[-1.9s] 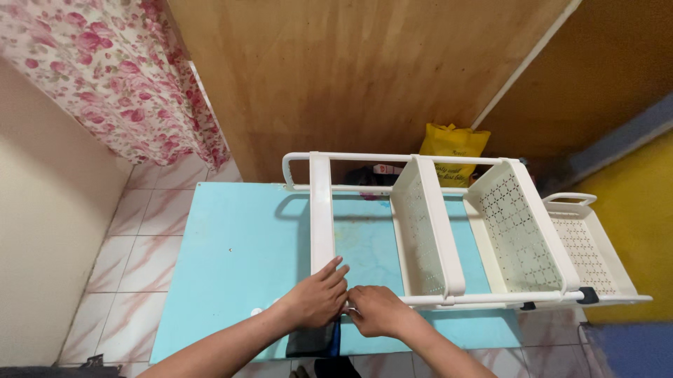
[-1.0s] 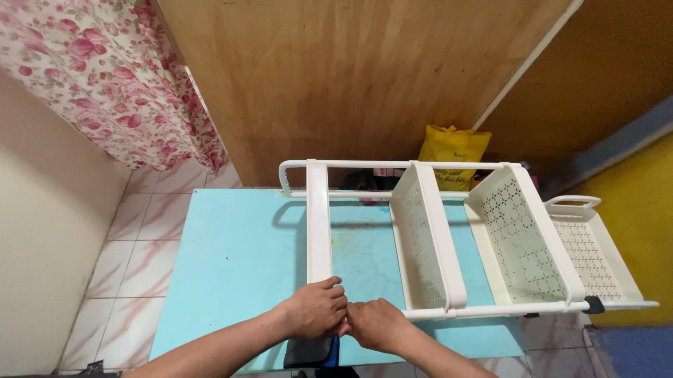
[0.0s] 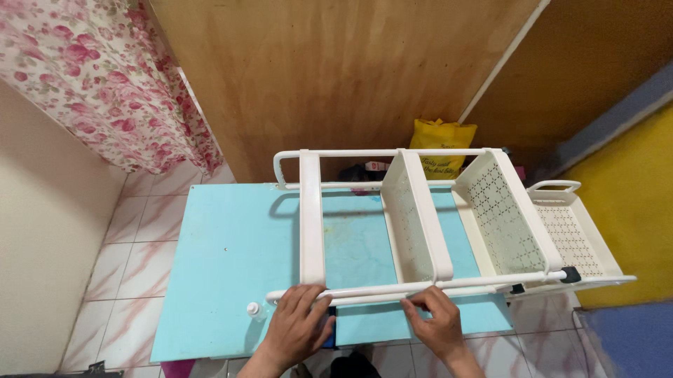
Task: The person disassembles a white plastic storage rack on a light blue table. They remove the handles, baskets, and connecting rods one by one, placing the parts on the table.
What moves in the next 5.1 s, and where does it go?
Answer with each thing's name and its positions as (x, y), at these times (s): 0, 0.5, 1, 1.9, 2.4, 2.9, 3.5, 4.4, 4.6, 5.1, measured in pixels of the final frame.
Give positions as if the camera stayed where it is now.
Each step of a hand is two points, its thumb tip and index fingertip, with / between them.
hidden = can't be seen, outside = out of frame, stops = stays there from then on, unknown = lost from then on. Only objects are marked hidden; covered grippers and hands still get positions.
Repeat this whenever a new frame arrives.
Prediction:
white plastic storage rack: (426, 223) (426, 223) (427, 218) (458, 209) (447, 208) (439, 198) (455, 202) stops
white U-shaped handle: (273, 298) (273, 298) (277, 292) (267, 236) (265, 218) (269, 195) (278, 197) (260, 197) (250, 202) (225, 228)
white U-shaped handle: (278, 169) (278, 169) (283, 166) (284, 232) (285, 273) (286, 259) (293, 240) stops
white perforated plastic basket: (311, 220) (311, 220) (313, 222) (319, 224) (315, 225) (317, 215) (327, 214) (314, 208) (314, 208) (326, 212)
left hand: (329, 320)/(326, 298) (318, 315)/(291, 297) (310, 292)/(305, 282) (313, 230)/(304, 224) (311, 211)/(301, 212) (319, 185)/(304, 192) (320, 244)/(308, 238) (318, 255)/(308, 236) (314, 254)/(296, 237) (276, 277)/(276, 266)
right hand: (402, 301)/(414, 301) (404, 309)/(430, 281) (405, 281)/(427, 271) (448, 216)/(468, 201) (442, 207)/(456, 199) (436, 186)/(456, 189) (338, 252)/(331, 229) (324, 254)/(318, 227) (324, 255)/(318, 226) (312, 262)/(309, 239)

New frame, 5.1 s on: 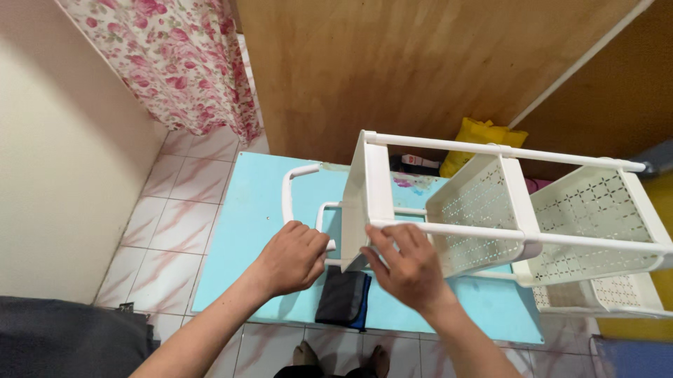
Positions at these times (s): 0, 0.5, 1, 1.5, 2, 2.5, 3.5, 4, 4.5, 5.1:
white U-shaped handle: (287, 202) (285, 232) (284, 229) (247, 227) (237, 226) (228, 222) (233, 227) stops
white perforated plastic basket: (367, 196) (367, 196) (367, 196) (367, 196) (367, 196) (367, 196) (382, 185) (382, 184) (383, 181) (376, 190)
left hand: (322, 258)/(323, 247) (316, 293)/(319, 277) (290, 254)/(283, 248) (250, 246)/(243, 241) (239, 248)/(233, 246) (248, 244)/(231, 233) (384, 196)/(380, 196) (381, 190)/(379, 193) (377, 191)/(377, 193) (343, 242)/(354, 229)
right hand: (365, 249)/(369, 225) (333, 287)/(324, 274) (314, 275)/(313, 260) (300, 255)/(301, 245) (292, 250)/(296, 243) (288, 249)/(292, 239) (400, 225)/(410, 215) (402, 226)/(411, 216) (395, 222)/(412, 216) (426, 272)/(432, 271)

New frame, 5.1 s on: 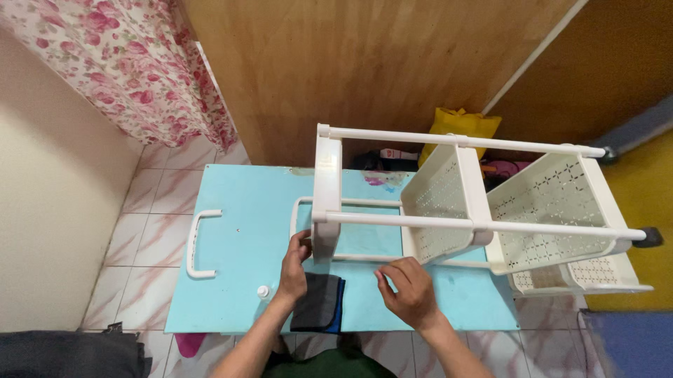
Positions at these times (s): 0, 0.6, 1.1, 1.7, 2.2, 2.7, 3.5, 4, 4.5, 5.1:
white plastic storage rack: (463, 202) (463, 202) (462, 187) (452, 206) (440, 208) (437, 207) (430, 208) stops
white U-shaped handle: (294, 218) (294, 218) (291, 223) (265, 281) (297, 277) (293, 277) (259, 282) (268, 280) (278, 277) (283, 274)
white perforated plastic basket: (327, 192) (327, 192) (329, 174) (326, 199) (324, 198) (324, 200) stops
left hand: (299, 247)/(312, 231) (318, 258)/(314, 248) (315, 237)/(315, 233) (322, 212)/(317, 199) (320, 201)/(320, 198) (322, 206)/(320, 201) (314, 278)/(308, 272) (317, 282)/(305, 275) (305, 311)/(301, 300) (310, 289)/(304, 273)
right hand: (377, 272)/(382, 271) (417, 267)/(453, 246) (434, 231)/(461, 219) (440, 192)/(452, 165) (427, 190)/(435, 168) (425, 191)/(434, 171) (316, 254)/(335, 240) (319, 254)/(341, 245) (329, 264)/(337, 249) (321, 294)/(334, 274)

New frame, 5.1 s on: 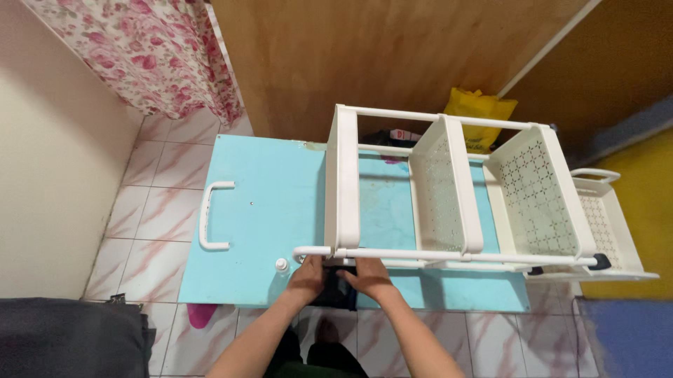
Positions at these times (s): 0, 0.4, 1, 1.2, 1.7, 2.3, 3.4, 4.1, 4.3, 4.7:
white U-shaped handle: (300, 254) (299, 248) (291, 230) (286, 221) (290, 223) (252, 203) (251, 216) (242, 213) (234, 215) (234, 215)
left hand: (327, 269)/(321, 254) (330, 266)/(328, 258) (322, 263)/(321, 257) (317, 265)/(317, 258) (315, 285)/(319, 272) (235, 249)/(234, 239) (221, 228)/(214, 219) (222, 220)/(209, 209) (234, 212)/(225, 198) (302, 229)/(303, 228)
right hand: (340, 274)/(352, 254) (337, 261)/(342, 257) (347, 272)/(356, 252) (341, 281)/(349, 278) (287, 248)/(292, 238) (250, 215)/(257, 215) (250, 224)/(255, 226) (242, 213)/(255, 208) (232, 206)/(243, 197) (309, 229)/(311, 213)

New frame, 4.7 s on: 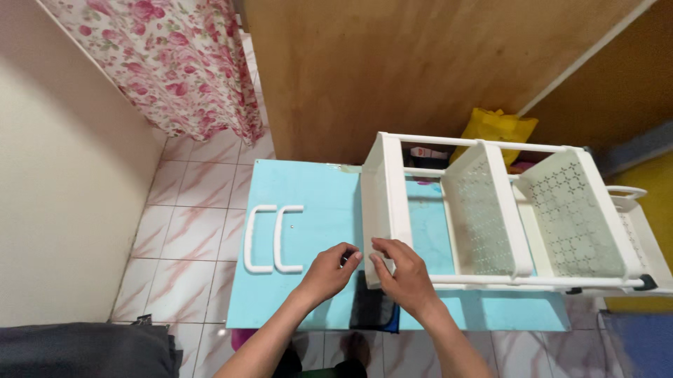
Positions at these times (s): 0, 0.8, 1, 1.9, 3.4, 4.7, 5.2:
white plastic storage rack: (500, 215) (488, 211) (488, 210) (491, 216) (511, 211) (511, 211) (517, 213)
left hand: (360, 256)/(357, 254) (395, 258)/(387, 259) (394, 258)/(386, 260) (392, 264)/(389, 261) (388, 241)/(384, 232) (380, 207)/(384, 201) (393, 228)/(387, 211)
right hand: (374, 257)/(375, 241) (397, 278)/(409, 258) (396, 278)/(407, 256) (396, 288)/(406, 252) (526, 221)/(553, 208) (432, 248)/(437, 217) (402, 257)/(417, 247)

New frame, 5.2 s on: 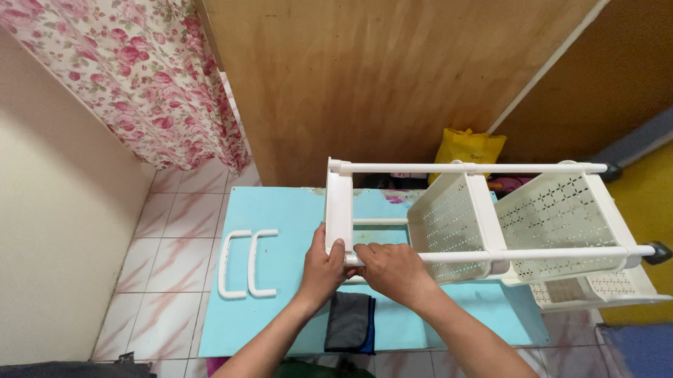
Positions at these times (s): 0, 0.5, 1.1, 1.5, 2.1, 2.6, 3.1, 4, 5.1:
white plastic storage rack: (473, 223) (490, 225) (475, 227) stops
white U-shaped handle: (252, 262) (252, 262) (252, 262) (252, 262) (252, 262) (249, 255) (229, 230) (256, 198) (256, 191)
white perforated plastic basket: (339, 213) (322, 218) (297, 207) (280, 207) (303, 212) (327, 217) (324, 217) (303, 227) (304, 228)
left hand: (342, 241)/(339, 226) (325, 239)/(322, 224) (281, 247)/(284, 227) (259, 271)/(272, 255) (266, 276)/(268, 252) (262, 274)/(251, 273) (237, 256)/(231, 254) (270, 221)/(266, 213) (268, 209)/(259, 206)
right hand: (354, 269)/(367, 258) (349, 272)/(358, 245) (315, 305)/(314, 289) (347, 252)/(339, 247) (350, 264)/(346, 255) (362, 267)/(359, 260) (360, 264)/(358, 256) (344, 271)/(342, 259) (347, 274)/(345, 261)

